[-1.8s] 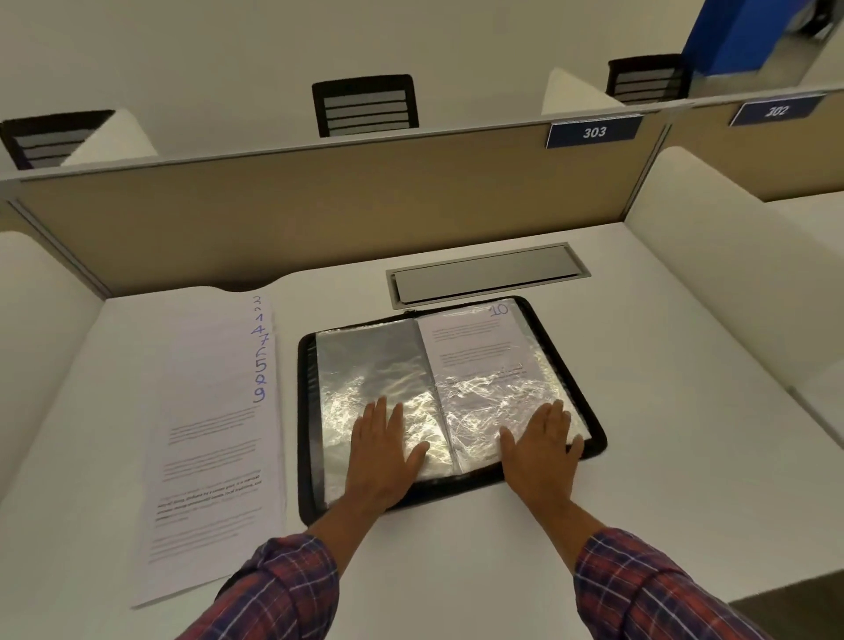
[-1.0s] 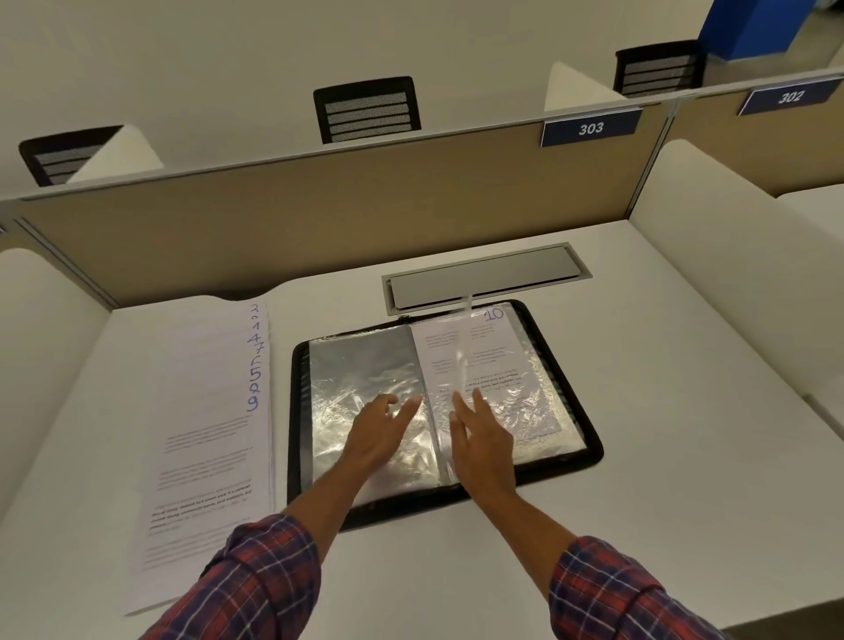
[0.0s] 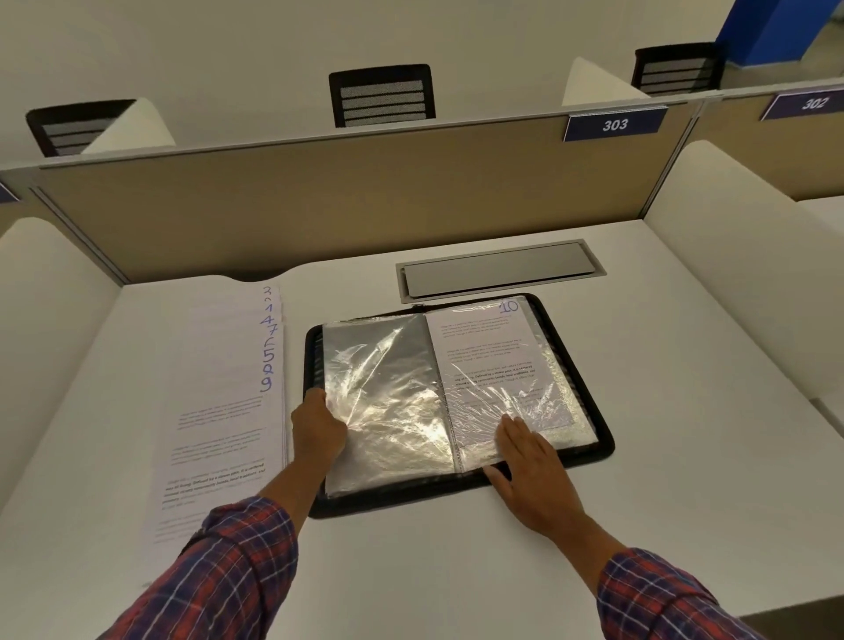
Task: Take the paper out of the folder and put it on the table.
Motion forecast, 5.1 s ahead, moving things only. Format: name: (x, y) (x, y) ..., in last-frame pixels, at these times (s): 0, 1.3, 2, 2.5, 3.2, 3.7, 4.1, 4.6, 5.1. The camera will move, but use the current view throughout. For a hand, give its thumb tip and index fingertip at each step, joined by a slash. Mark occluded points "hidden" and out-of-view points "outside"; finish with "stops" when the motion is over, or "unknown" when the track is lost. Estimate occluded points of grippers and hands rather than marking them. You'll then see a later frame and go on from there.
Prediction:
printed sheet numbered 10: (496, 367) (496, 367) (499, 366) (505, 379) (514, 411) (528, 477) (543, 537) (551, 583) (514, 603)
left hand: (336, 429)/(326, 399) (496, 432)/(495, 445) (489, 426)/(491, 432) (502, 443)/(499, 425) (500, 496)/(500, 484) (519, 584)/(519, 564) outside (478, 572)/(451, 536) (422, 573)/(410, 545)
right hand: (491, 464)/(504, 422) (539, 485)/(540, 453) (511, 468)/(519, 433) (506, 497)/(515, 444) (574, 460)/(583, 438) (585, 461)/(597, 451) (579, 503)/(577, 504) (607, 559)/(600, 551) (567, 557)/(562, 550)

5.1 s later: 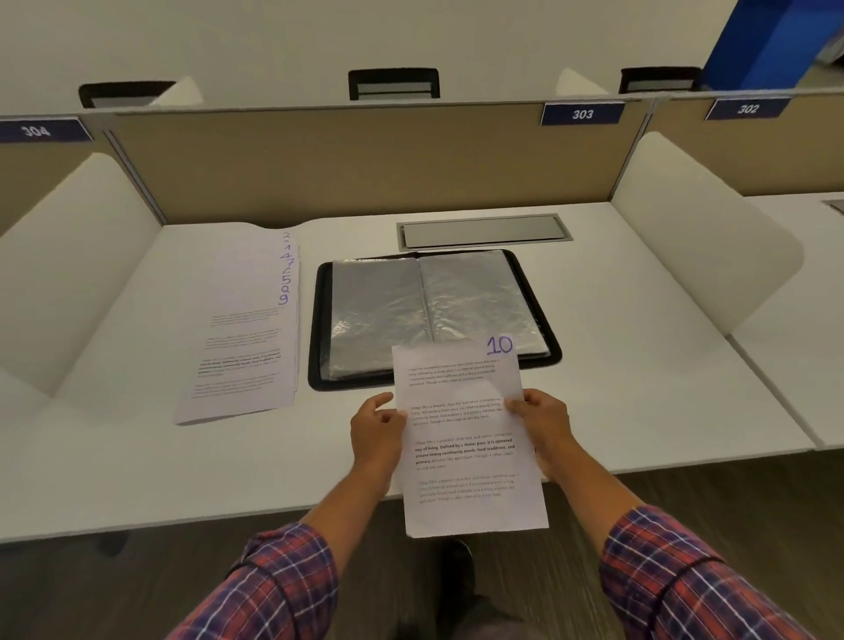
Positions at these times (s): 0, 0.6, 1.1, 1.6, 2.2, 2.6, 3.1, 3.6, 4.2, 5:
black zip folder with clear sleeves: (430, 317) (430, 317) (430, 317) (430, 317) (430, 317) (430, 317) (432, 310) (427, 314) (429, 317) (437, 297)
printed sheet numbered 10: (467, 434) (348, 390) (261, 370) (239, 372) stops
left hand: (400, 409)/(392, 394) (286, 379)/(292, 368) (200, 360)/(206, 351) (187, 363)/(186, 356) (263, 322)/(246, 307) (304, 320)/(309, 308) (329, 329)/(332, 332) (358, 340)/(337, 333) (357, 337)/(349, 333) (459, 267)/(457, 271)
right hand: (509, 404)/(506, 401) (396, 362)/(391, 361) (308, 339)/(307, 341) (289, 345)/(290, 346) (297, 327)/(314, 309) (321, 352)/(353, 320) (383, 304)/(383, 317) (479, 284)/(475, 291) (502, 327)/(524, 316) (446, 308)/(467, 270)

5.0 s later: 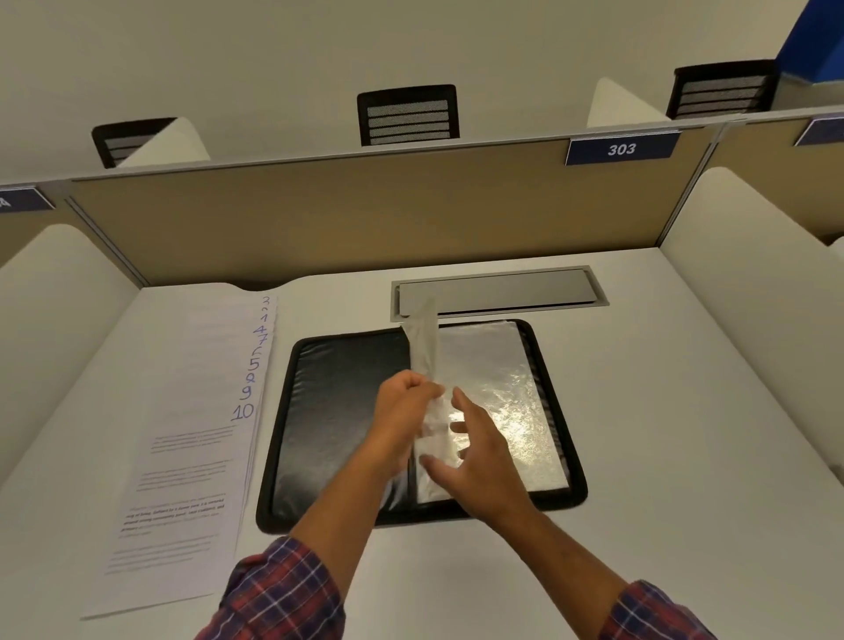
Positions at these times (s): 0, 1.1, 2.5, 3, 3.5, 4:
black zip folder with clear sleeves: (415, 418) (414, 419) (428, 424) (552, 441) (664, 500) (657, 521)
left hand: (441, 387)/(438, 394) (455, 488)/(454, 453) (288, 412)/(293, 415) (388, 430)/(399, 431) (497, 490)/(504, 489) (511, 520)/(492, 518)
right hand: (416, 457)/(452, 391) (519, 439)/(560, 436) (560, 421)/(597, 441) (717, 434)/(753, 453) outside outside

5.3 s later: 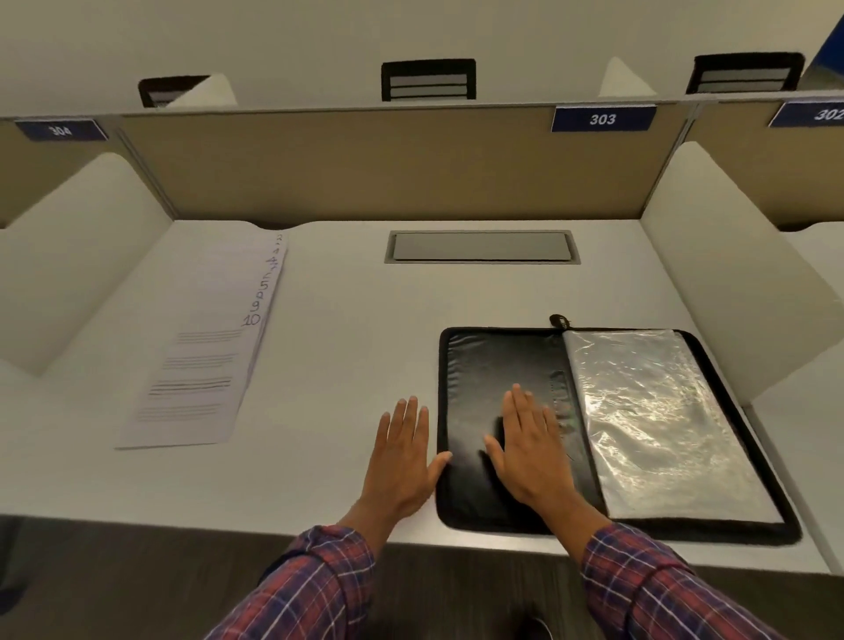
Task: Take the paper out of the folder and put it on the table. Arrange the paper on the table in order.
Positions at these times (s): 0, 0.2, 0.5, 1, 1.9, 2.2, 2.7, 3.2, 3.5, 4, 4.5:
printed sheet numbered 1: hidden hidden hidden hidden (235, 246) (235, 246) (239, 245) (265, 239) (246, 191) (154, 128) (173, 213)
left hand: (442, 451)/(418, 406) (379, 446)/(360, 400) (301, 434)/(282, 394) (224, 384)/(207, 364) (208, 270)/(205, 256) (218, 263)/(217, 249) (229, 271)/(225, 255) (246, 283)/(244, 265) (246, 278)/(246, 264) (202, 192)/(199, 185) (149, 222)/(151, 224)
right hand: (482, 437)/(506, 396) (413, 431)/(442, 389) (328, 424)/(361, 382) (255, 369)/(288, 336) (261, 257)/(283, 252) (276, 244)/(289, 244) (281, 244)/(284, 248) (314, 221)/(313, 225) (292, 153)/(293, 158) (212, 101)/(211, 100) (213, 221)/(227, 219)

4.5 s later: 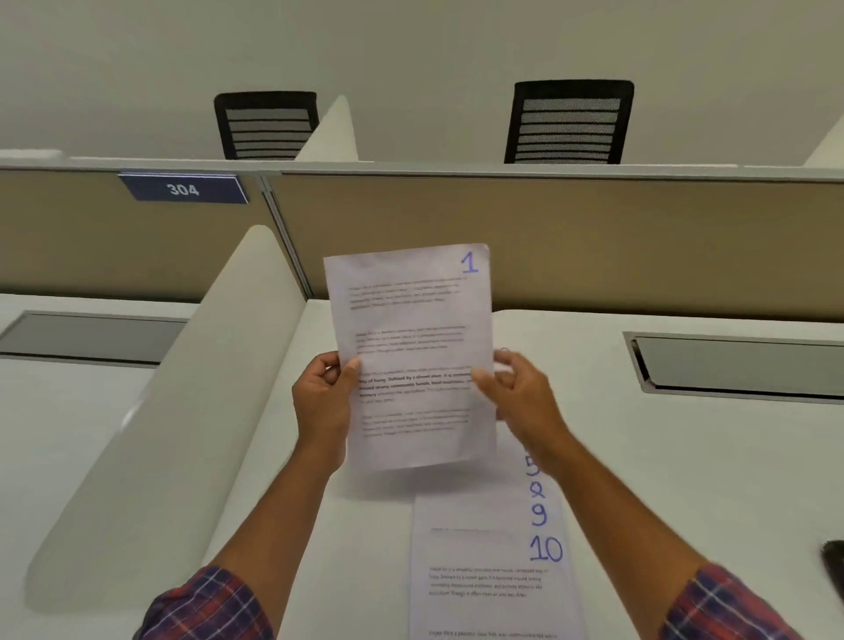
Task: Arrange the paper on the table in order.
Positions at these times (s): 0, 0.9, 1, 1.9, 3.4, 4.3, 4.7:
printed sheet numbered 1: (415, 359) (343, 369) (343, 367) (337, 363) stops
printed sheet numbered 2: (421, 341) (421, 341) (421, 341) (421, 341) (547, 361) (484, 296) (457, 348)
left hand: (358, 361)/(357, 361) (342, 411)/(319, 388) (338, 410)/(316, 385) (331, 396)/(314, 374) (454, 424)/(431, 389) (420, 327)/(420, 324) (420, 375)/(402, 352)
right hand: (474, 370)/(481, 358) (363, 412)/(382, 382) (351, 426)/(364, 393) (369, 415)/(385, 381) (594, 319)/(598, 328) (531, 298)/(531, 301) (496, 371)/(494, 376)

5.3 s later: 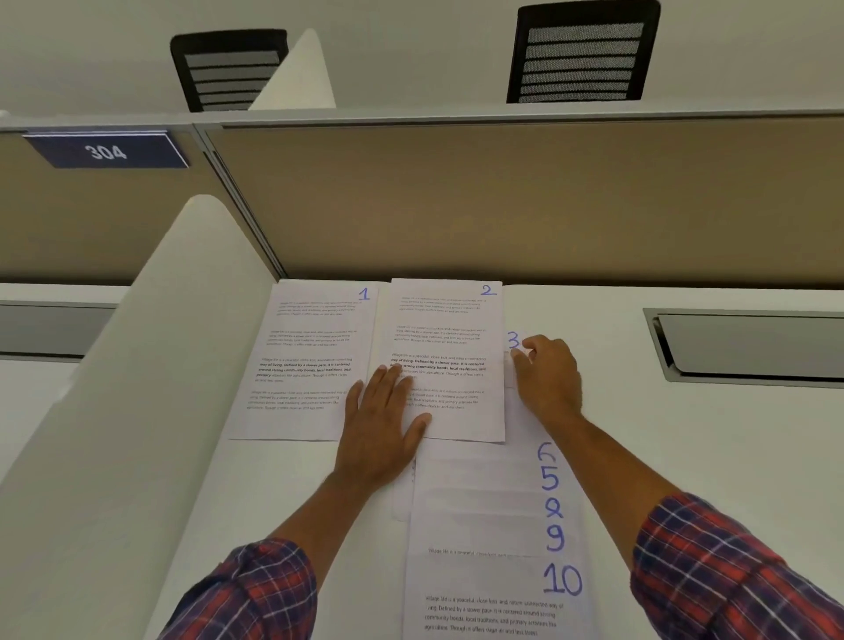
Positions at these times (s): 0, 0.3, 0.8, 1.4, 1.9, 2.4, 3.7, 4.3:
printed sheet numbered 3: (514, 346) (517, 349) (521, 350) (587, 339) (584, 361) (574, 356) (566, 356) (566, 356)
printed sheet numbered 4: (514, 404) (514, 404) (514, 404) (514, 404) (514, 404) (514, 404) (538, 392) (630, 425)
left hand: (424, 414)/(406, 380) (423, 414)/(406, 380) (423, 415)/(403, 381) (423, 414)/(404, 381) (423, 415)/(405, 381) (425, 414)/(405, 380) (527, 532)/(510, 468) (537, 544)/(520, 482)
right hand: (517, 349)/(527, 344) (508, 357)/(531, 331) (525, 331)/(543, 346) (651, 263)/(652, 275) (608, 310)/(646, 286) (578, 367)/(584, 333) (589, 379)/(594, 388) (756, 326)/(759, 341)

